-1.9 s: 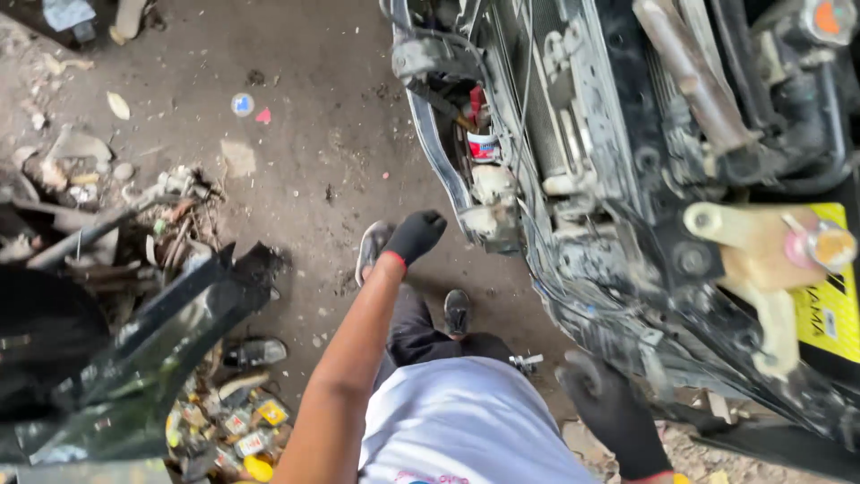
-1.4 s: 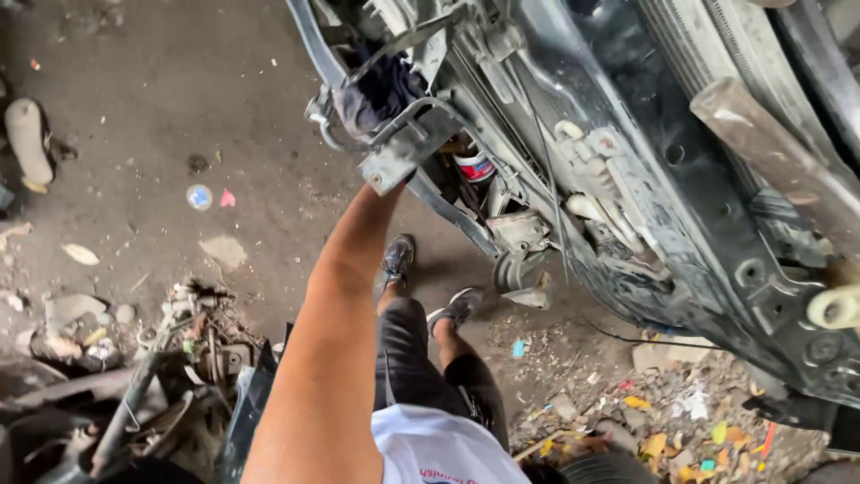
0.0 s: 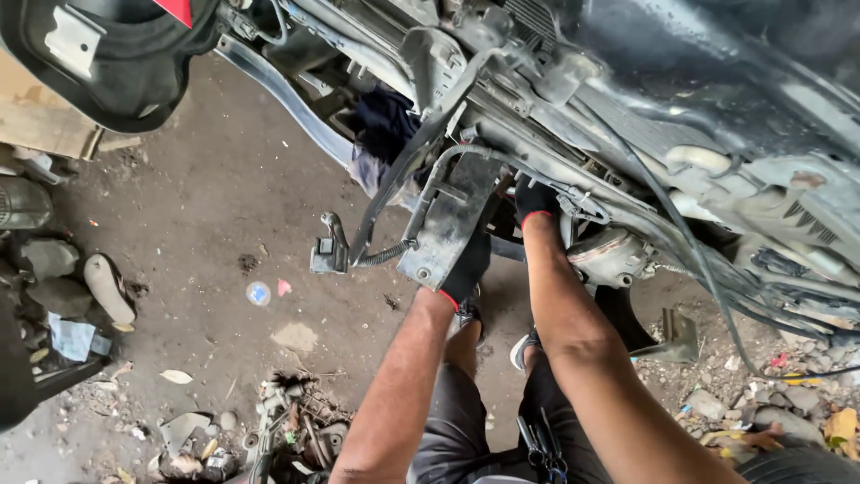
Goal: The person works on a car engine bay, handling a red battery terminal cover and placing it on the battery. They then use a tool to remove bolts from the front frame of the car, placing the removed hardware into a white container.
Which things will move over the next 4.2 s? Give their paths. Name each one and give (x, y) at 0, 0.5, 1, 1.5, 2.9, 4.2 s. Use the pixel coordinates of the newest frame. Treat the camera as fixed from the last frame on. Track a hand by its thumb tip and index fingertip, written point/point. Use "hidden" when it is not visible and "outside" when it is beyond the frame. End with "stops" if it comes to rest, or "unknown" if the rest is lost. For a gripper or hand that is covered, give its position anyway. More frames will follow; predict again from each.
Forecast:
white plastic tub with red label: hidden (519, 190) (501, 227) (482, 267) (498, 428) (501, 457)
left hand: (490, 252)/(497, 240) (476, 258)/(483, 248) (416, 224)/(415, 216) (408, 227)/(404, 212) (503, 210)/(505, 199) (433, 257)/(439, 244)
right hand: (525, 178)/(528, 168) (537, 176)/(539, 173) (529, 199)/(538, 186) (498, 276)/(501, 269) (510, 443)/(518, 414) (514, 459)/(528, 431)

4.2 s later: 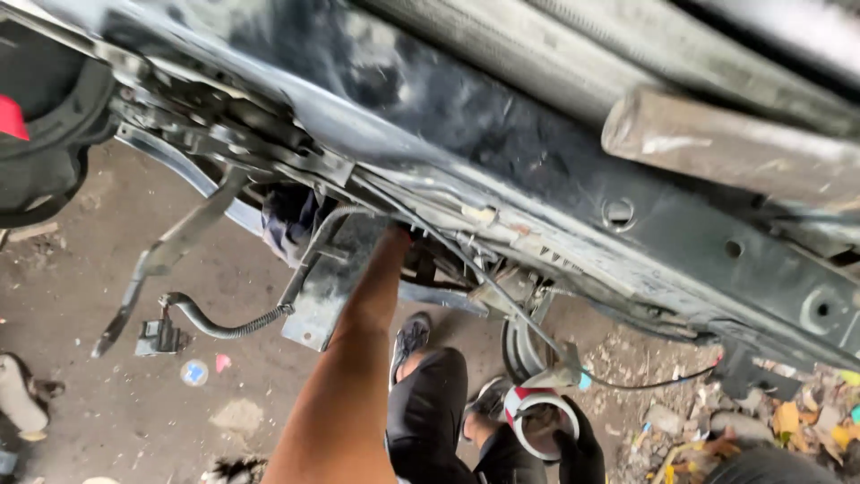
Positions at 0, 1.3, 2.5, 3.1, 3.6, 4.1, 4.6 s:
white plastic tub with red label: (542, 423) outside outside stops
left hand: (422, 209)/(426, 193) outside unknown
right hand: (557, 425)/(567, 392) outside unknown

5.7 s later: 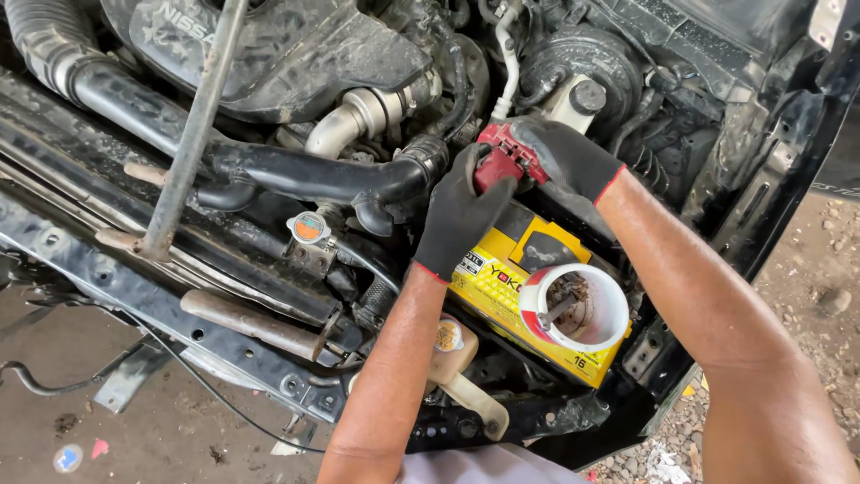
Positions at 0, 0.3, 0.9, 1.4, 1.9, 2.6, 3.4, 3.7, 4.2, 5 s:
red battery terminal cover: (505, 157) (505, 156) (499, 164) (498, 163) (499, 159) (505, 142) (496, 142) (499, 144) (501, 150) (491, 144)
left hand: (508, 179)/(494, 146) (518, 190)/(485, 150) (510, 192)/(477, 151) (505, 186)/(474, 152) (510, 187)/(477, 161) (507, 181)/(476, 126) (510, 179)/(473, 124) (504, 184)/(470, 130) (496, 185)/(472, 135) (498, 183)/(483, 147)
right hand: (521, 130)/(506, 125) (502, 120)/(480, 126) (494, 125)/(485, 134) (485, 125)/(485, 141) (498, 126)/(492, 120) (517, 125)/(505, 87) (514, 120)/(505, 82) (515, 127)/(509, 81) (511, 122)/(502, 84) (495, 130)/(489, 86)

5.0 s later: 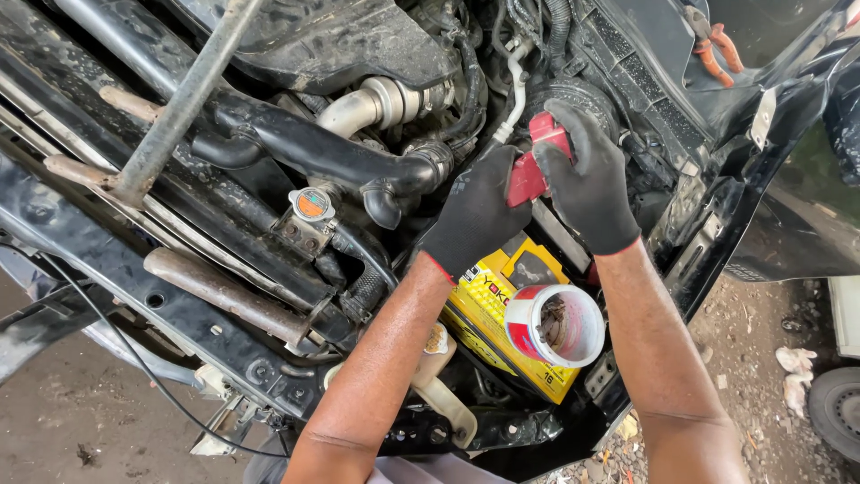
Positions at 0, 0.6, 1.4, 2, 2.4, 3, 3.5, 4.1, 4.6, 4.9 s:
left hand: (528, 200)/(523, 161) (513, 171)/(520, 155) (518, 169)/(518, 154) (522, 161)/(526, 159) (525, 175)/(533, 161) (528, 183)/(521, 149) (528, 177)/(526, 152) (523, 179)/(525, 155) stops
right hand: (545, 150)/(553, 108) (532, 145)/(535, 103) (538, 155)/(545, 109) (552, 147)/(551, 112) (547, 149)/(548, 111) (565, 134)/(541, 119) (573, 126)/(553, 114) (556, 136)/(552, 105) (550, 132)/(543, 106) (552, 137)/(543, 107)

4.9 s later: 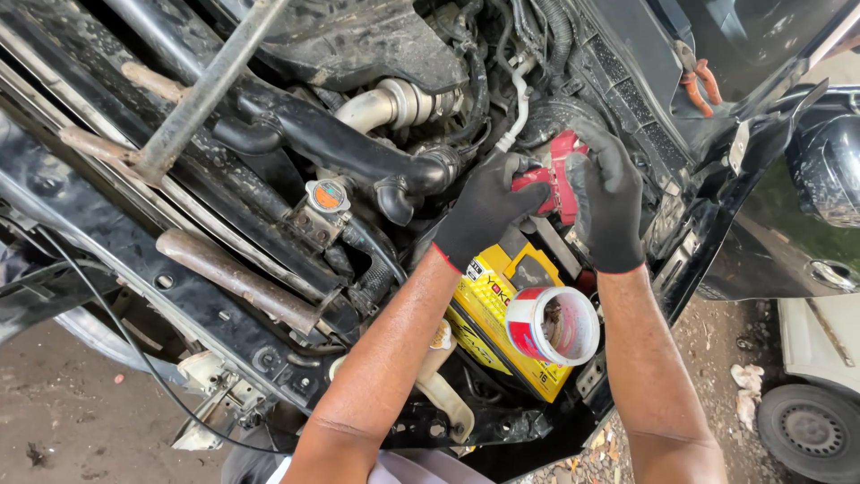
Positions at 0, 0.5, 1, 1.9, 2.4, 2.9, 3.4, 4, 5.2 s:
red battery terminal cover: (555, 177) (554, 170) (544, 187) (546, 181) (634, 198) (661, 207) (650, 205) (630, 205) (619, 212)
left hand: (546, 190)/(539, 177) (547, 192)/(548, 171) (542, 208)/(540, 162) (542, 206)/(527, 171) (599, 235)/(610, 177) (600, 249)/(611, 207) (609, 249)/(619, 198) (615, 241)/(615, 197) (614, 241)/(609, 198)
right hand: (583, 158)/(578, 128) (569, 158)/(573, 127) (574, 156)/(563, 141) (565, 172)/(554, 158) (635, 236)/(677, 173) (660, 254)/(710, 191) (650, 252)/(696, 193) (627, 249)/(666, 188) (614, 250)/(655, 191)

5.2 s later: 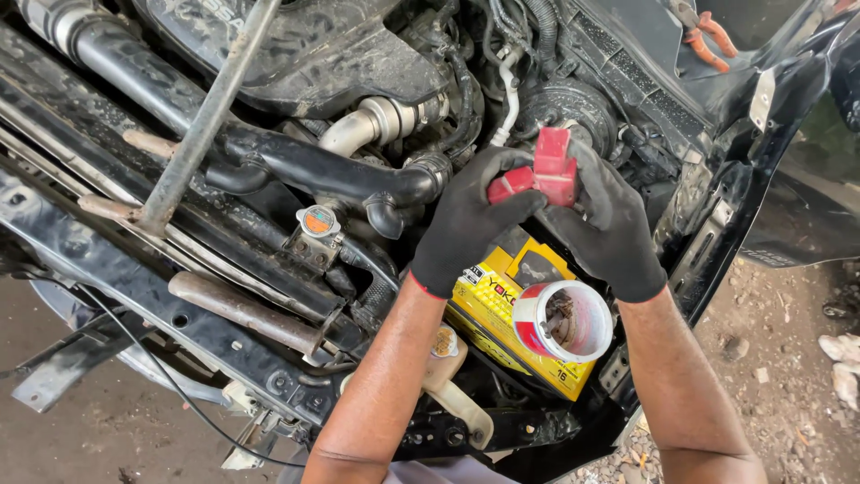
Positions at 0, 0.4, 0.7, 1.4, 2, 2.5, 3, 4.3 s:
red battery terminal cover: (540, 172) (549, 176) (544, 185) (540, 183) (529, 181) (541, 171) (549, 162) (518, 174)
left hand: (540, 202)/(526, 161) (548, 208)/(536, 175) (548, 219)/(548, 192) (499, 196)/(537, 161) (488, 179)/(518, 154) (523, 181)/(533, 148) (528, 195)/(536, 163) (497, 179)/(508, 154)
right hand: (552, 210)/(568, 140) (559, 216)/(580, 139) (559, 228)/(563, 150) (553, 227)/(562, 147) (531, 229)/(574, 138) (540, 210)/(591, 125) (540, 202)/(563, 167) (536, 189)/(528, 152)

